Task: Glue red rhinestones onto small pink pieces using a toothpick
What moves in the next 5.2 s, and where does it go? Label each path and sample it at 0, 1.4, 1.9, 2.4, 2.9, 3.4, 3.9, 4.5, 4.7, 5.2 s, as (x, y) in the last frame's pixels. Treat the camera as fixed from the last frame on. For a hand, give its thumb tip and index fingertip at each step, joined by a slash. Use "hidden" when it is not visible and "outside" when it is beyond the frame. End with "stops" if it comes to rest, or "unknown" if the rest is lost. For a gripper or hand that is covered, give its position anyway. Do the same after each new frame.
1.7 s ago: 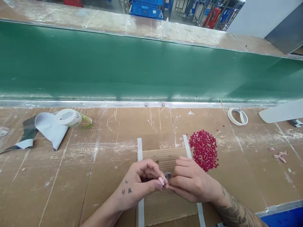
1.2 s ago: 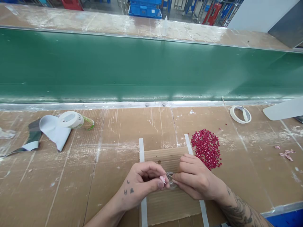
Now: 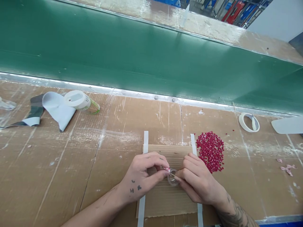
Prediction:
small pink piece: (168, 170) (172, 178) (173, 178) (173, 178) (169, 174) (167, 172) (167, 171) (167, 171) (168, 170) (170, 174)
wooden toothpick: (173, 175) (181, 183) (180, 183) (186, 182) (175, 177) hidden hidden hidden hidden hidden
red rhinestone: hidden hidden hidden hidden hidden hidden hidden hidden (183, 166) (172, 175)
left hand: (168, 170)/(170, 173) (173, 176)/(175, 180) (173, 177)/(175, 180) (172, 176)/(175, 180) (168, 175)/(171, 179) (166, 171)/(169, 177) (166, 171)/(168, 177) (167, 174)/(169, 177) (169, 175)/(169, 177) (172, 180)/(172, 179)
right hand: (178, 174)/(179, 182) (193, 186)/(187, 195) (192, 184)/(187, 192) (195, 184)/(192, 192) (177, 174)/(189, 185) (194, 162)/(191, 165) (189, 162)/(190, 168) (192, 161)/(191, 167) (187, 165)/(187, 170) (175, 175)/(174, 179)

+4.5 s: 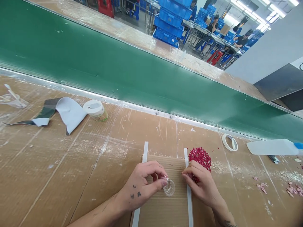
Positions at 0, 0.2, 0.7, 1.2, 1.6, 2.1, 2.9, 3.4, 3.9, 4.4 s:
red rhinestone: hidden (179, 175) (170, 181) (170, 181) (170, 181) (169, 181) (170, 183) stops
left hand: (165, 182)/(166, 185) (166, 183)/(166, 185) (170, 186)/(169, 187) (169, 186)/(170, 187) (169, 186)/(171, 186) (167, 186)/(171, 188) (168, 186)/(174, 185) (167, 187)/(170, 183) (168, 189)/(168, 187) (170, 191)/(168, 193)
right hand: (185, 172)/(184, 179) (182, 173)/(181, 179) (173, 181)/(172, 185) (173, 181)/(170, 184) (172, 181)/(170, 185) (173, 181)/(171, 185) (174, 185)/(170, 186) stops

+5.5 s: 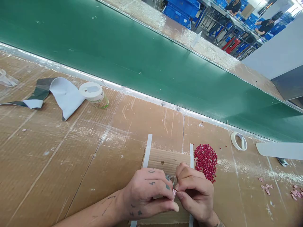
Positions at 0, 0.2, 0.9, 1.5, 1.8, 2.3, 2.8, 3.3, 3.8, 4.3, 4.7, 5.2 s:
small pink piece: (174, 192) (174, 192) (172, 189) (173, 189) (172, 192) (175, 190) (175, 190) (177, 191) (176, 193) (178, 202) stops
left hand: (181, 211)/(172, 205) (182, 211)/(173, 204) (180, 205)/(171, 200) (179, 205)/(172, 201) (179, 202)/(173, 197) (175, 194)/(174, 198) (173, 191)/(176, 195) (171, 190)/(177, 197) (175, 194)/(178, 197) (174, 199)/(178, 211) (176, 202)/(179, 212) (175, 199)/(179, 211)
right hand: (179, 192)/(174, 194) (179, 192)/(174, 194) (175, 192)/(171, 190) (177, 197)/(173, 190) (181, 195)/(175, 190) (183, 192)/(179, 193) (180, 192)/(178, 193) (178, 193)/(175, 192) (181, 199)/(176, 195) (179, 213)/(179, 205) (180, 216)/(182, 205) (181, 216)/(183, 202)

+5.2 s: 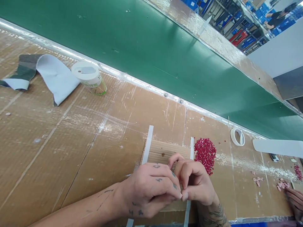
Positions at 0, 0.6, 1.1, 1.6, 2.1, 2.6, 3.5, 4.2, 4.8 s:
small pink piece: (182, 196) (182, 196) (181, 196) (181, 195) (181, 193) (181, 194) (180, 188) (178, 187) (177, 186)
left hand: (178, 191)/(181, 203) (177, 190)/(182, 202) (180, 194)/(183, 198) (180, 196)/(182, 203) (179, 194)/(178, 200) (182, 198)/(180, 200) (182, 193)/(179, 194) (179, 186)/(176, 194) (178, 181)/(170, 187)
right hand: (184, 208)/(185, 194) (183, 207)/(185, 193) (183, 210)/(185, 192) (180, 210)/(184, 196) (186, 207)/(180, 194) (186, 207)/(180, 196) (185, 197)/(181, 187) (181, 194)/(174, 192) (179, 191)/(179, 187)

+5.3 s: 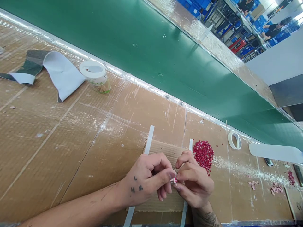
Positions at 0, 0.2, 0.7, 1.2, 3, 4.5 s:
wooden toothpick: hidden hidden hidden hidden (168, 179) (177, 175)
left hand: (178, 171)/(169, 179) (179, 169)/(171, 177) (177, 183)/(172, 180) (174, 182)/(173, 183) (171, 169)/(156, 158) (97, 144)/(91, 135)
right hand: (177, 185)/(176, 182) (178, 183)/(174, 180) (177, 176)/(177, 177) (178, 177)/(177, 177) (274, 192)/(264, 188) (181, 173)/(179, 179)

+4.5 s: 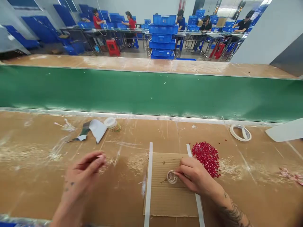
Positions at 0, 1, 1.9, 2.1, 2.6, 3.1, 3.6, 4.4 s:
small pink piece: (104, 156) (164, 167) (168, 175) (168, 175) (168, 175) (168, 175) (166, 169) (163, 166)
left hand: (114, 157)/(112, 155) (164, 166)/(167, 169) (167, 173)/(170, 174) (167, 172)/(170, 174) (167, 173)/(170, 175) (167, 173)/(171, 175) (163, 169)/(167, 170) (161, 164)/(165, 169)
right hand: (175, 171)/(179, 178) (182, 173)/(180, 178) (182, 174)/(178, 178) (182, 174)/(178, 179) (180, 172)/(177, 178) (181, 174)/(178, 178) (180, 171)/(181, 178) (192, 143)/(192, 147)

